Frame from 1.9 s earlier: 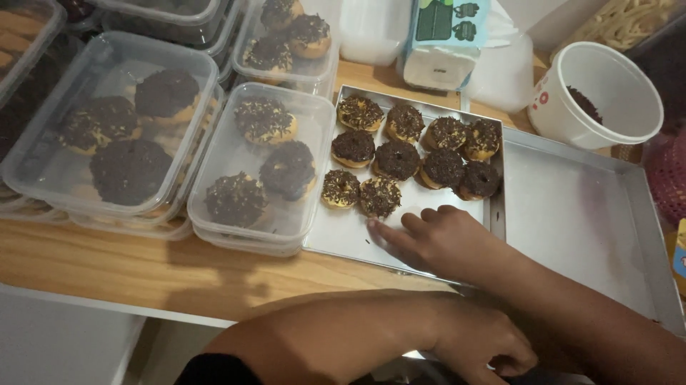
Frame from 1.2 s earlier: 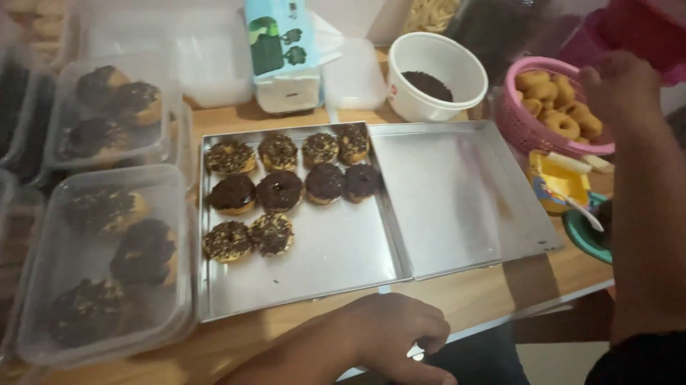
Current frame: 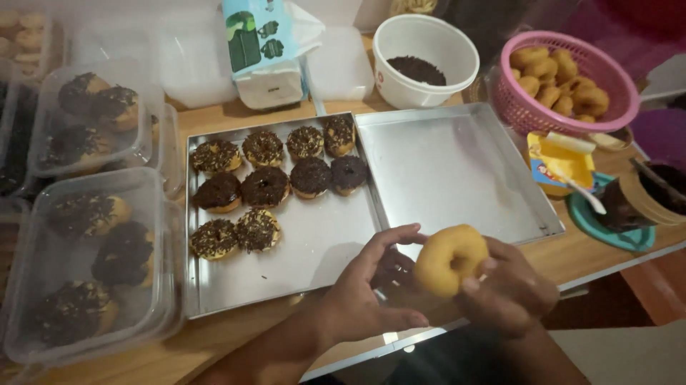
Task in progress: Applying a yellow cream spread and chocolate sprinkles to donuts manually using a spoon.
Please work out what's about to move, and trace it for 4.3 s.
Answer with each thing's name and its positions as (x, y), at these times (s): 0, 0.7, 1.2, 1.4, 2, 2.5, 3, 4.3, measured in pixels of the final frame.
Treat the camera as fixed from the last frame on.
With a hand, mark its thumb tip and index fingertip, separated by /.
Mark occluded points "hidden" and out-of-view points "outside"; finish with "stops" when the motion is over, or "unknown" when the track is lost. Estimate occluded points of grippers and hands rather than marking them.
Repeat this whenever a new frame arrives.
plain golden ring donut: (451, 260) (453, 233) (415, 262) (411, 257) (408, 255) (410, 257) stops
white plastic spoon: (579, 189) (579, 189) (579, 189) (579, 189) (593, 189) (584, 175) (571, 169) (565, 169)
left hand: (425, 323)/(414, 232) (426, 304)/(420, 235) (421, 293)/(420, 234) (411, 283)/(415, 228) (406, 281)/(412, 223) (409, 282)/(414, 226) (410, 283)/(415, 227) (409, 288)/(416, 230)
right hand: (469, 273)/(480, 271) (459, 245)/(458, 235) (426, 284)/(445, 264) (522, 252)/(533, 237) (589, 184)/(596, 188) (580, 186)/(583, 171) (575, 184)/(567, 170) (572, 184)/(562, 172)

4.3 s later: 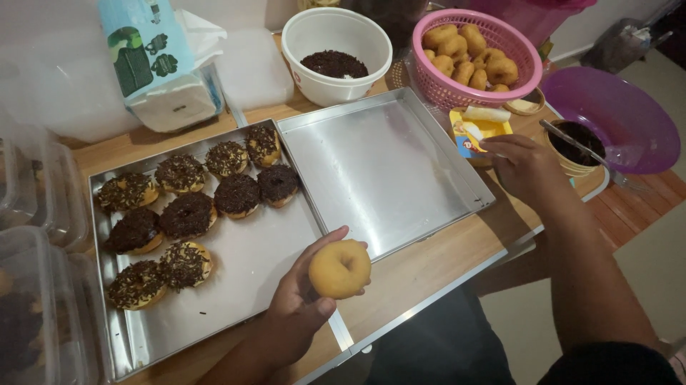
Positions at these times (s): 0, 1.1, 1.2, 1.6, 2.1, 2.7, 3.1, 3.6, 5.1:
plain golden ring donut: (340, 268) (339, 269) (340, 270) (339, 269) (340, 267) (340, 260) (335, 263) (336, 262) (327, 248)
white plastic spoon: (486, 142) (501, 152) (519, 146) (506, 155) (492, 184) (390, 283) (390, 283) (394, 277) (517, 136)
left hand: (332, 302)/(344, 234) (334, 301)/(345, 234) (335, 302)/(345, 234) (333, 300)/(343, 234) (340, 301)/(343, 233) (345, 305)/(336, 233) (339, 313)/(330, 234) (337, 311)/(332, 233) (326, 286)/(322, 217)
right hand: (494, 155)/(483, 146) (516, 152)/(505, 144) (523, 146)/(514, 138) (520, 156)/(510, 149) (529, 199)/(513, 187) (427, 311)/(417, 299) (408, 301)/(402, 292) (410, 292)/(405, 283) (523, 136)/(516, 133)

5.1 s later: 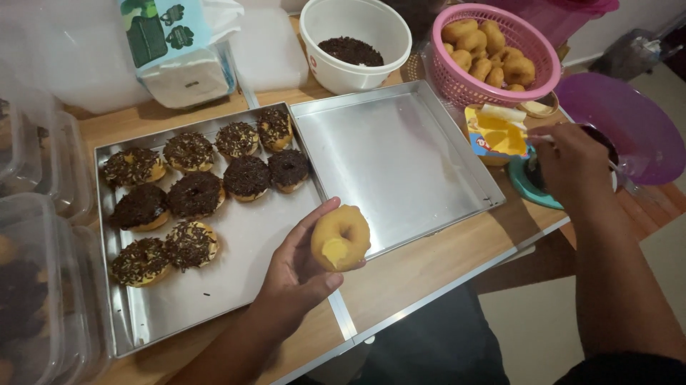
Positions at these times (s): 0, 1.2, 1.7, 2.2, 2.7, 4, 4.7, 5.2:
plain golden ring donut: (341, 237) (340, 237) (340, 237) (340, 236) (342, 241) (343, 262) (286, 220) (284, 211)
white plastic spoon: (533, 138) (528, 143) (530, 135) (526, 143) (527, 157) (421, 234) (409, 71) (401, 133)
left hand: (340, 275)/(336, 206) (340, 275)/(335, 206) (340, 274)/(336, 205) (340, 273)/(335, 203) (337, 280)/(341, 213) (316, 292)/(359, 225) (253, 245)/(301, 183) (243, 226)/(290, 177)
right hand: (539, 138)/(532, 134) (531, 140)/(534, 143) (532, 132)/(536, 138) (549, 131)/(534, 146) (583, 167)/(563, 167) (440, 215)/(431, 226) (462, 55)/(465, 61) (459, 142)/(435, 130)

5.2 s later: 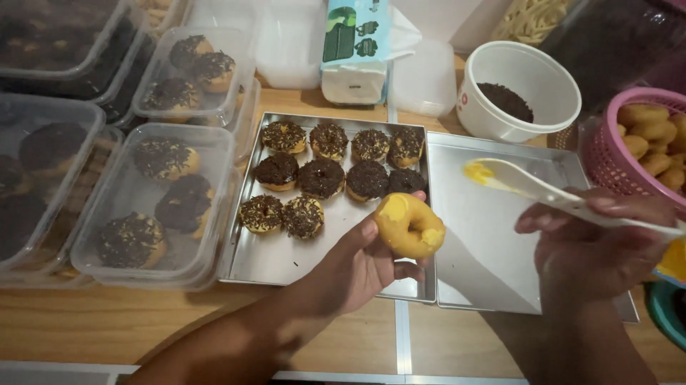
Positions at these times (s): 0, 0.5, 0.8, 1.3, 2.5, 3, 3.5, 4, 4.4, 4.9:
plain golden ring donut: (409, 226) (397, 207) (398, 203) (400, 201) (388, 192) (387, 189) (388, 194) (414, 226) (416, 238) (416, 243)
white plastic spoon: (563, 200) (522, 234) (506, 220) (498, 229) (453, 245) (471, 239) (479, 241) (518, 207) (505, 223) (510, 212)
left hand: (376, 224)/(423, 197) (364, 204)/(410, 188) (373, 209)/(397, 182) (382, 216)/(394, 183) (380, 209)/(377, 180) (367, 200)/(381, 173) (363, 197)/(389, 178) (388, 208)/(426, 220) (393, 213)/(434, 230) (391, 211)/(439, 230)
right hand: (640, 236)/(608, 212) (573, 253)/(555, 238) (562, 236)/(527, 221) (554, 246)/(531, 230) (477, 297)/(466, 255) (483, 283)/(478, 247) (507, 290)/(489, 250) (576, 225)/(541, 214) (569, 219)/(521, 227) (579, 201)/(529, 212)

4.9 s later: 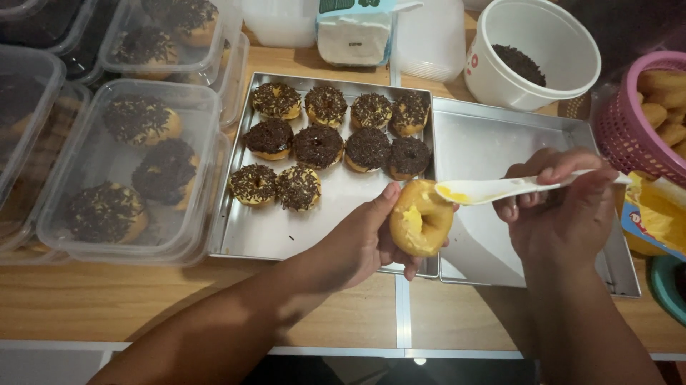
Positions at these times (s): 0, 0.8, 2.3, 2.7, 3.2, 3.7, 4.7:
plain golden ring donut: (421, 218) (411, 179) (401, 171) (399, 170) (403, 172) (412, 180) (422, 191)
white plastic spoon: (528, 185) (505, 203) (497, 201) (498, 204) (506, 197) (506, 195) (515, 196)
left hand: (396, 183)/(446, 205) (375, 169)/(425, 167) (365, 164)/(406, 147) (366, 167)/(397, 145) (374, 172)/(387, 150) (382, 175)/(401, 153) (413, 208)/(415, 163)
right hand: (612, 172)/(549, 184) (565, 223)/(511, 201) (540, 224)/(498, 201) (536, 222)/(502, 205) (552, 227)/(508, 199) (534, 228)/(503, 207) (571, 210)/(521, 197)

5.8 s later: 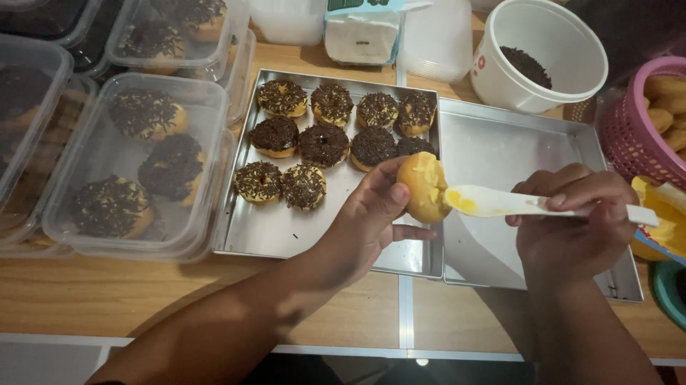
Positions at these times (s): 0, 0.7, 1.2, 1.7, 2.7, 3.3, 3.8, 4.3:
plain golden ring donut: (423, 187) (424, 189) (427, 192) (425, 194) (422, 195) (406, 187) (419, 210) (433, 229)
white plastic spoon: (547, 206) (547, 208) (533, 202) (545, 187) (520, 226) (531, 204) (538, 203) (535, 198)
left hand: (404, 189)/(417, 163) (404, 188)/(421, 166) (401, 185)/(429, 168) (396, 179)/(431, 170) (385, 174)/(435, 177) (378, 163)/(437, 168) (394, 179)/(450, 197) (408, 192)/(449, 230)
right hand: (607, 202)/(552, 209) (609, 200)/(551, 210) (591, 185)/(541, 200) (603, 168)/(560, 185) (581, 248)/(530, 230) (609, 210)/(535, 201) (624, 195)/(552, 201) (614, 181)/(544, 197)

